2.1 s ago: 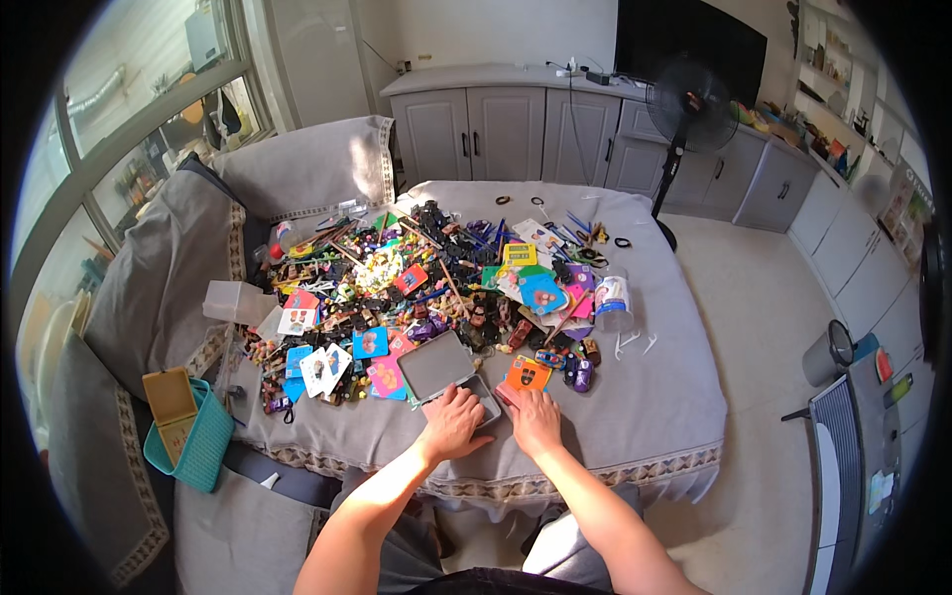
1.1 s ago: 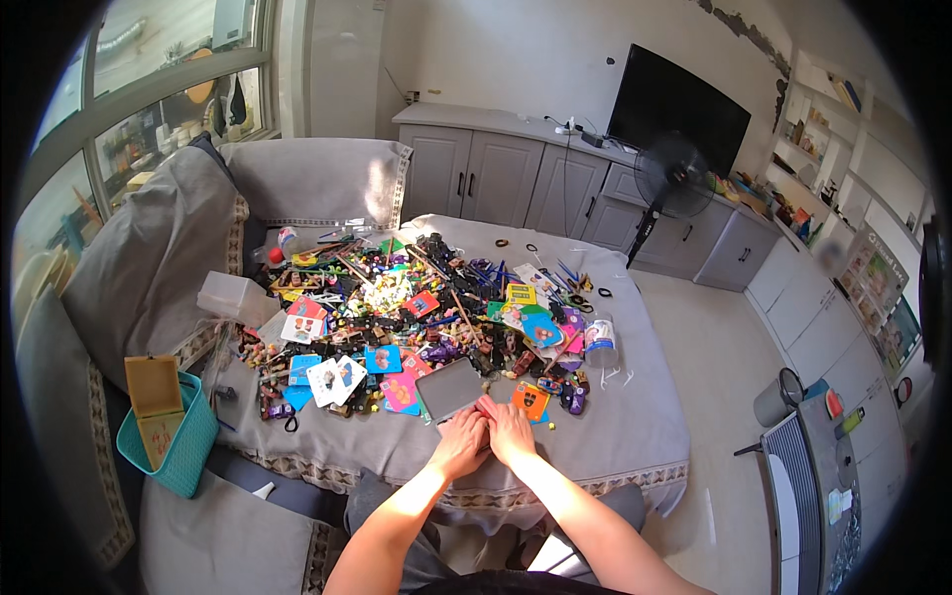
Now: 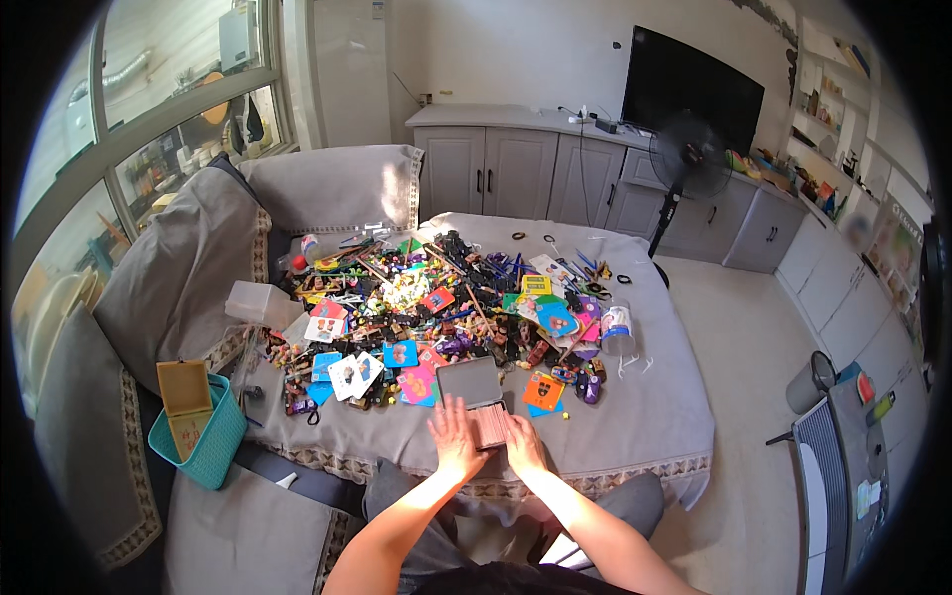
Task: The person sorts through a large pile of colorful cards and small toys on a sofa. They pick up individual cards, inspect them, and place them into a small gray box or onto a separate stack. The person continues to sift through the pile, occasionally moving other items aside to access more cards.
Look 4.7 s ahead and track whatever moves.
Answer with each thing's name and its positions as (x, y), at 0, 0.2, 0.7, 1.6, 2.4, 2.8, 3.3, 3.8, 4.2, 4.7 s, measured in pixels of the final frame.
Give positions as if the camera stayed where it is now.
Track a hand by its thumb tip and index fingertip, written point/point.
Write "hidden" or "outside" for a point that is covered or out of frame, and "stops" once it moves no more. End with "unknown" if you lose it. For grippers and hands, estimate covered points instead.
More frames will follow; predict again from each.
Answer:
gray hinged card box: (476, 403) (487, 409) (516, 411) stops
bunch of small red cards: (431, 358) (431, 358) (431, 358) (433, 369) (544, 399) (545, 397) (542, 398) (541, 402) (526, 407) (504, 361)
pink square picture card: (416, 382) (416, 382) (414, 380) hidden (410, 411) stops
blue square picture card: (400, 354) (400, 354) (400, 354) (400, 354) (397, 351) (408, 390) stops
left hand: (490, 449)/(461, 399) (497, 461)/(461, 411) (447, 394)/(438, 376) (424, 379)/(425, 380) (422, 372)/(412, 354) (353, 333)/(350, 331) (357, 334)/(349, 329) (509, 382)/(497, 353) (526, 413)/(536, 388) (509, 360)/(518, 359)
right hand: (507, 434)/(509, 414) (519, 438)/(518, 419) (548, 417)/(545, 406) (539, 400)/(537, 393) (549, 388)/(548, 391) (551, 385)/(549, 388) (551, 386)/(550, 389) (541, 395)/(542, 396) (523, 410)/(519, 405) (568, 353)/(578, 338)

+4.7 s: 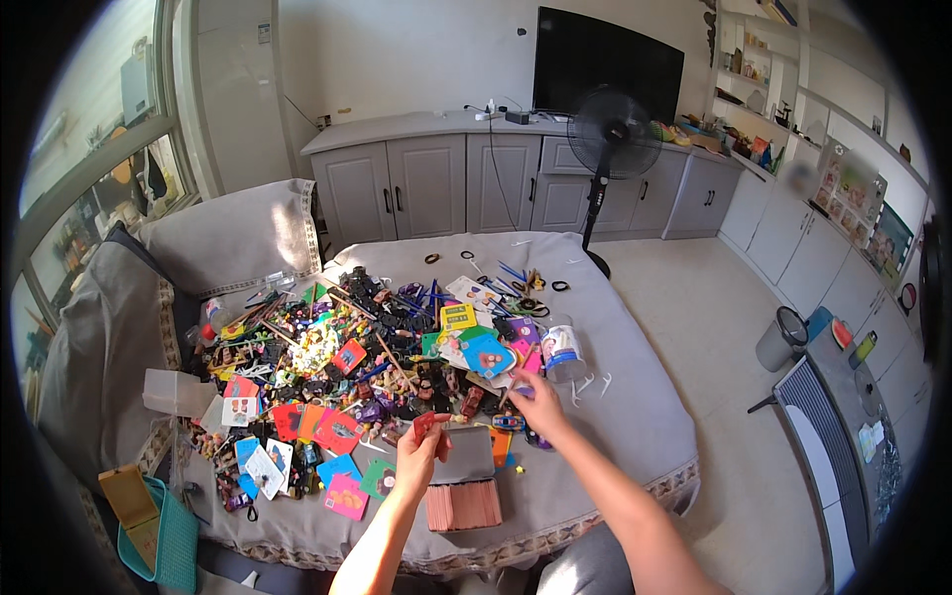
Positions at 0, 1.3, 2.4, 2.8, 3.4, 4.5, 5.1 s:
bunch of small red cards: (428, 425) (372, 430) stops
left hand: (432, 427)/(443, 421) (378, 425)/(387, 420) (370, 426)/(377, 422) (370, 426)/(378, 423) (375, 428)/(382, 424) stops
right hand: (505, 395)/(513, 375) (467, 346)/(492, 325) (468, 343)/(491, 321) (425, 369)/(422, 355) (425, 364)/(430, 346) (455, 365)/(474, 335) (476, 360)/(481, 349)

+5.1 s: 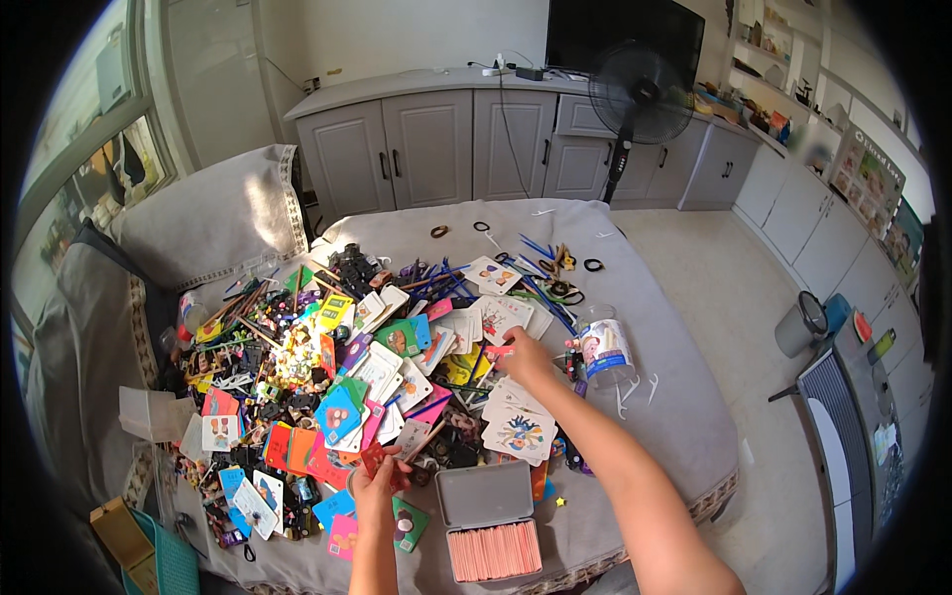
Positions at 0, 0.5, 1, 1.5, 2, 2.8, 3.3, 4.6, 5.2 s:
small red card: (500, 351) (409, 431) hidden hidden hidden hidden hidden hidden hidden
left hand: (388, 456)/(397, 449) (381, 449)/(386, 442) (367, 449)/(380, 439) (376, 451)/(388, 443) (377, 451)/(388, 444) (379, 451)/(388, 443) (388, 450)/(398, 443) (388, 450)/(400, 443) (370, 446)/(389, 435)
right hand: (504, 355)/(509, 341) (422, 425)/(419, 415) (487, 316)/(509, 295) (432, 354)/(425, 327) (501, 327)/(527, 305) (521, 285)/(529, 267) (511, 328)/(510, 317) (521, 317)/(540, 285) (357, 417)/(351, 400)

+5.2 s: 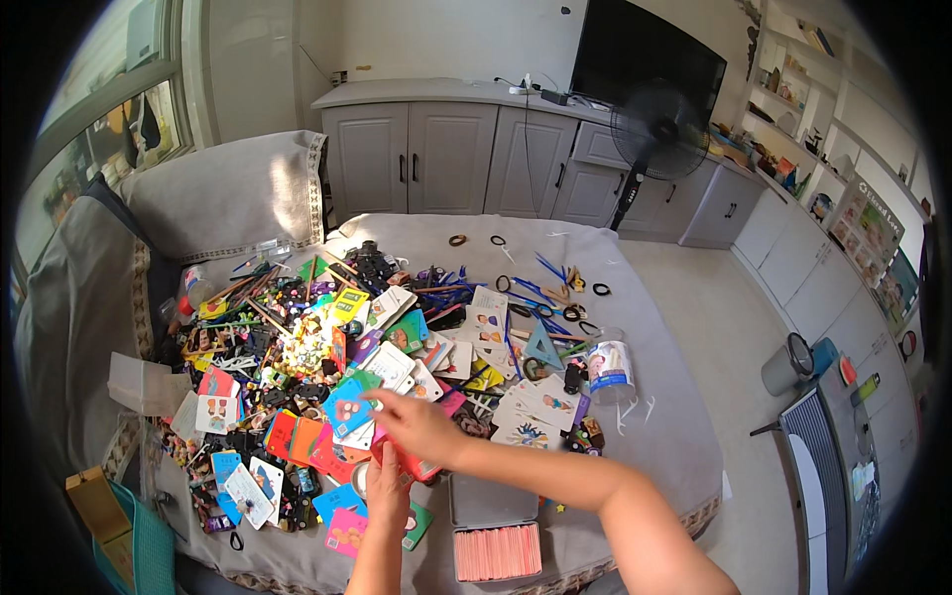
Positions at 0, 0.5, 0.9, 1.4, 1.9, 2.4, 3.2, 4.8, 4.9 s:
bunch of small red cards: (399, 454) (349, 454) (358, 452) (359, 452) (364, 452) (360, 451) (348, 452) (353, 458) (354, 457)
small red and white card: hidden hidden hidden hidden hidden (472, 361) (442, 368) (359, 460) (360, 459)
blue card with round picture: (348, 406) (344, 402) (477, 313) (507, 303) stops
orange square picture card: hidden hidden (354, 396) (354, 396) (354, 396) (471, 343) hidden (452, 327) (452, 327)
green square picture card: (403, 333) (403, 333) (403, 333) (403, 333) (403, 333) (403, 333) (403, 333) (487, 285) (488, 286)
left hand: (382, 442)/(399, 433) (340, 440)/(351, 433) (348, 440)/(356, 432) (349, 441)/(356, 436) (353, 441)/(362, 436) (354, 441)/(359, 434) (347, 443)/(350, 433) stops
right hand: (375, 411)/(368, 394) (375, 436)/(363, 389) (482, 344)/(496, 313) (433, 354)/(438, 322) (439, 377)/(434, 336) (473, 370)/(489, 333) (450, 376)/(458, 370) (506, 312)/(501, 287) (492, 323)/(479, 299)

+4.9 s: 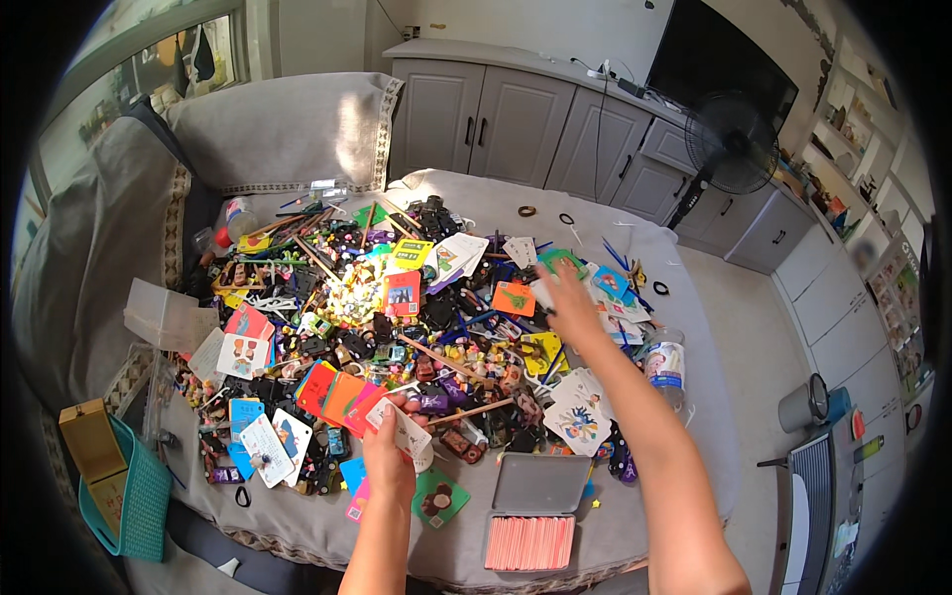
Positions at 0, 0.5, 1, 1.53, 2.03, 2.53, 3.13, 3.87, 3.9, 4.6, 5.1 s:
bunch of small red cards: (396, 424) (400, 427) (404, 427) (401, 430) (426, 417) (402, 427) (396, 429) (397, 429) (395, 429) (388, 428) (369, 430)
small red card: hidden hidden (518, 305) (525, 304) (434, 414) hidden hidden hidden hidden hidden hidden
yellow crayon packet: (409, 256) (409, 256) (409, 256) (409, 256) (409, 256) (409, 256) (473, 264) (543, 289) stops
red square card with blue picture: (402, 293) (402, 293) (402, 293) (402, 293) (402, 293) (404, 292) (464, 291) (509, 318) (511, 320) (547, 357) (547, 357)
orange square picture card: (515, 299) (550, 278) (555, 282) (555, 282) (555, 282) (555, 282) (555, 282) hidden hidden hidden hidden
green square picture card: (559, 263) (578, 268) (578, 268) (578, 268) (578, 268) (578, 268) (578, 268) (578, 268) (578, 268) (578, 268) hidden
left hand: (389, 406)/(401, 398) (392, 406)/(404, 399) (398, 406)/(410, 400) (397, 408)/(408, 402) (398, 400)/(429, 400) (394, 401)/(409, 395) (392, 403)/(406, 396) (392, 404)/(405, 394) (391, 404)/(404, 394) (382, 404)/(393, 394) (362, 402)/(377, 394)
right hand: (556, 301)/(547, 275) (537, 306)/(541, 294) (530, 310)/(532, 306) (524, 303)/(535, 298) (435, 408)/(424, 391) (423, 326)/(418, 300) (476, 316)/(483, 280) (450, 341)/(476, 293) (442, 345)/(463, 296) (452, 330)/(446, 295) (424, 321)/(407, 309)

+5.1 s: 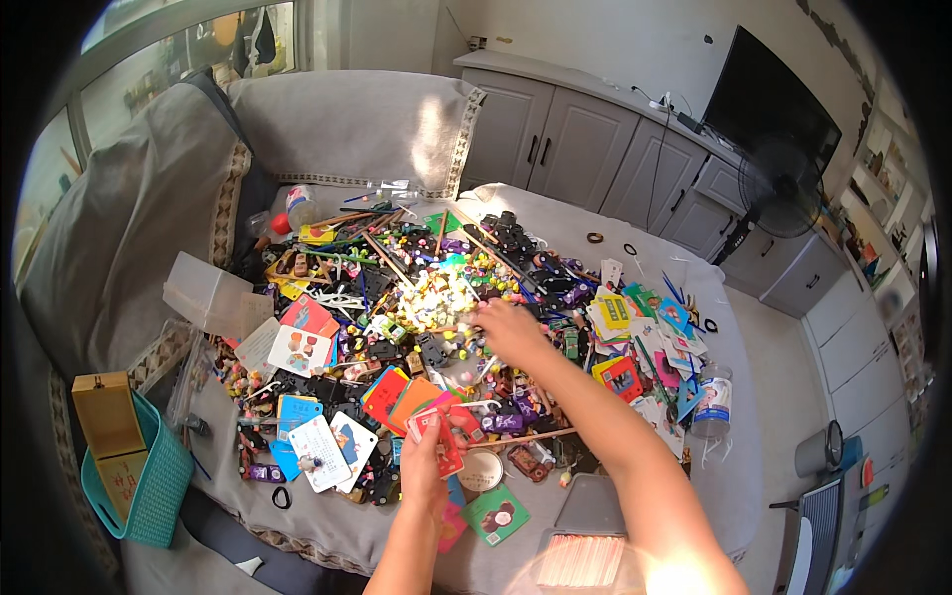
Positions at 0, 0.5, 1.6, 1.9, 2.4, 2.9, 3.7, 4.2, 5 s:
bunch of small red cards: (437, 442) (428, 437) (404, 438) (384, 444) (314, 450) (297, 456) (321, 455) (335, 459) (340, 462)
small red card: hidden hidden hidden hidden hidden hidden (443, 377) (464, 334) (360, 471)
red square picture card: hidden (455, 426) (455, 426) (455, 426) (439, 427) (517, 397) hidden hidden hidden
left hand: (436, 413)/(449, 405) (423, 412)/(435, 401) (396, 411)/(407, 400) (377, 414)/(388, 402) (295, 428)/(305, 414) (280, 434)/(292, 420) (306, 430)/(319, 418) (323, 430)/(337, 420) (326, 434)/(339, 427)
right hand: (494, 335)/(478, 321) (523, 416)/(495, 375) (575, 431)/(562, 410) (604, 385)/(595, 380) (421, 424)/(395, 388) (513, 361)/(498, 336) (435, 390)/(454, 361) (474, 339)/(478, 331) (409, 461)/(391, 451)

